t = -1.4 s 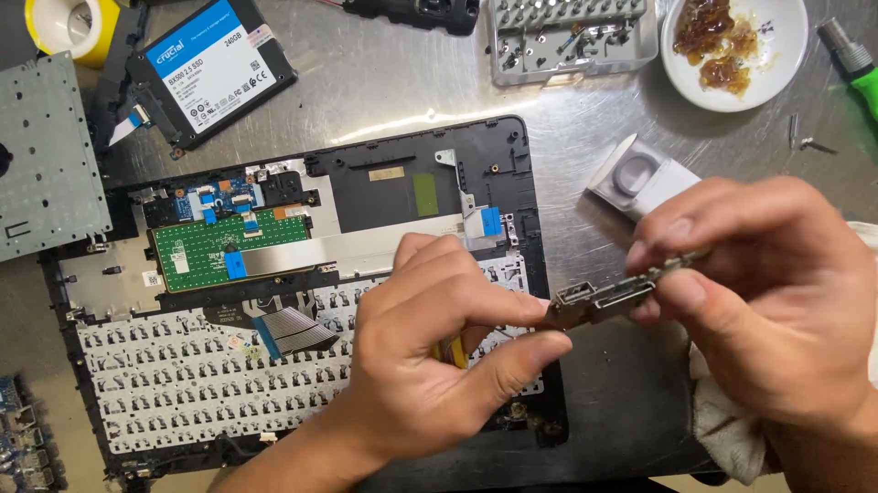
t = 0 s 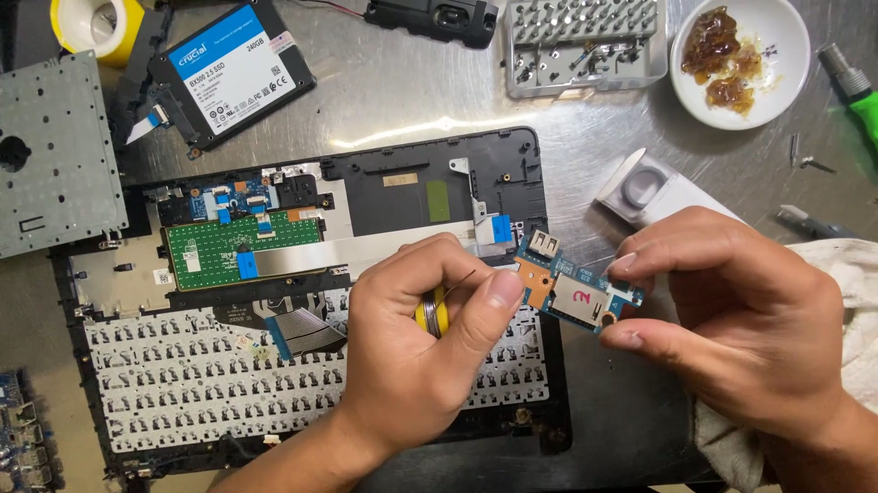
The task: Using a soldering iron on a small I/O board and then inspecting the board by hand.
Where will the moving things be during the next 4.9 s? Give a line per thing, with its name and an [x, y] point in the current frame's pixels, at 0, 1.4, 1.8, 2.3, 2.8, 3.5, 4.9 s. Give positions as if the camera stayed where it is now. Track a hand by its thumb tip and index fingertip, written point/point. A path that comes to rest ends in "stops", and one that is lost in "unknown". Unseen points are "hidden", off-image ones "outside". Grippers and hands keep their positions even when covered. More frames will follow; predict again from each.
small blue I/O circuit board: [576, 288] [588, 298] [592, 297] [588, 283] [586, 275] [593, 273] [599, 284]
left hand: [514, 279]/[490, 323] [531, 292]/[522, 302] [533, 291]/[523, 306] [530, 287]/[518, 296] [524, 284]/[523, 240] [522, 286]/[528, 274] [472, 468]/[424, 410]
right hand: [613, 345]/[629, 267] [659, 296]/[657, 304] [667, 292]/[658, 297] [639, 292]/[646, 269] [660, 305]/[670, 279] [659, 293]/[663, 257] [630, 303]/[637, 272]

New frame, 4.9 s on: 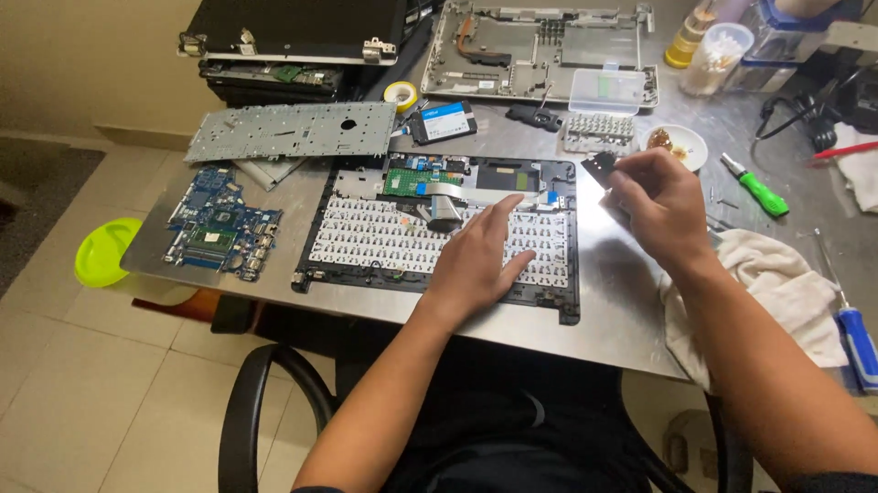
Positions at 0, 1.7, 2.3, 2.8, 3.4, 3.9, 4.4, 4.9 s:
small blue I/O circuit board: [601, 170] [587, 185] [586, 191] [573, 211] [345, 322] [325, 319] [286, 337] [320, 341]
left hand: [530, 252]/[521, 193] [453, 395]/[452, 338] [571, 211]/[533, 172] [529, 235]/[502, 179] [305, 378]/[224, 350] [242, 351]/[276, 328] [253, 355]/[248, 347] [286, 365]/[286, 358]
right hand: [613, 177]/[616, 165] [598, 194]/[601, 175] [603, 193]/[609, 187] [588, 236]/[633, 194] [411, 301]/[412, 259] [388, 299]/[395, 291] [320, 312]/[325, 303] [350, 326]/[359, 316]

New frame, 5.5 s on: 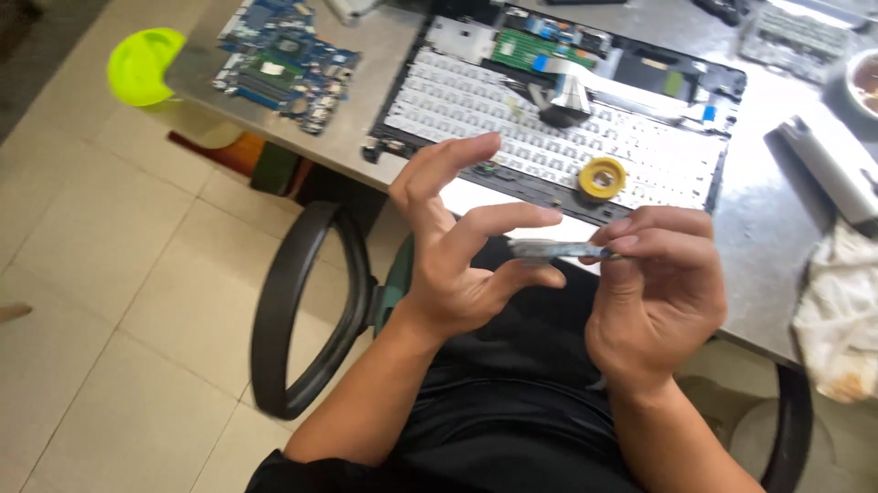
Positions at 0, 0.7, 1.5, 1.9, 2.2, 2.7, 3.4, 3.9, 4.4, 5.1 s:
small blue I/O circuit board: [560, 251] [534, 340] [487, 356] [437, 355] [432, 357] [424, 295] [529, 276] [499, 261] [539, 252] [588, 243]
left hand: [556, 274]/[551, 220] [538, 341]/[549, 353] [465, 386]/[495, 383] [470, 394]/[433, 324] [449, 419]/[428, 327] [443, 334]/[434, 297] [528, 330]/[559, 262] [512, 330]/[535, 263] [555, 283]/[534, 241] [576, 256]/[554, 200]
right hand: [617, 251]/[622, 252] [601, 320]/[624, 332] [545, 352]/[548, 312] [496, 343]/[496, 308] [489, 350]/[494, 311] [484, 315]/[480, 298] [569, 261]/[555, 280] [538, 259]/[522, 275] [619, 242]/[588, 232] [621, 237]/[606, 244]

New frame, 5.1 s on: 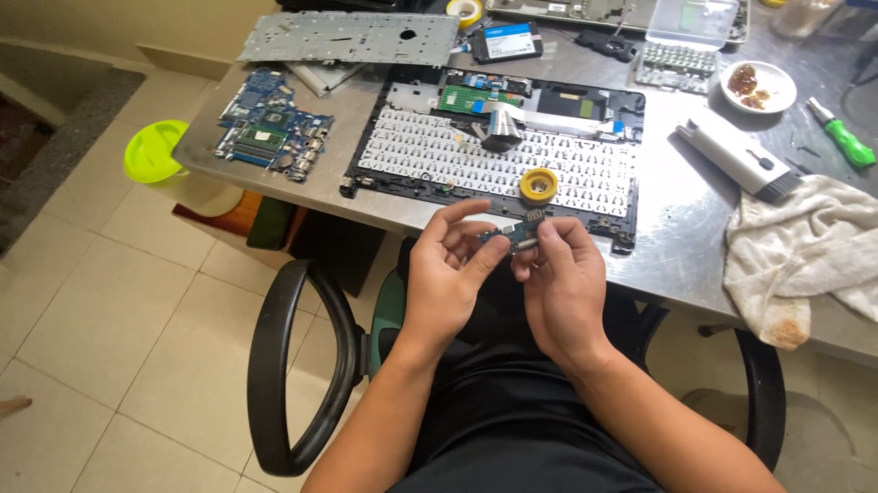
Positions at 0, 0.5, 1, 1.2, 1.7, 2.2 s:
small blue I/O circuit board: [519, 233] [591, 277] [571, 264] [610, 282] [602, 247] [621, 168]
left hand: [505, 241]/[483, 201] [570, 274]/[562, 287] [556, 263]/[545, 266] [594, 278]/[580, 279] [591, 243]/[581, 243] [601, 167]/[594, 164]
right hand: [546, 226]/[537, 235] [620, 274]/[618, 264] [710, 225]/[724, 223] [688, 223]/[697, 215] [675, 211]/[676, 206] [673, 199]/[676, 203]

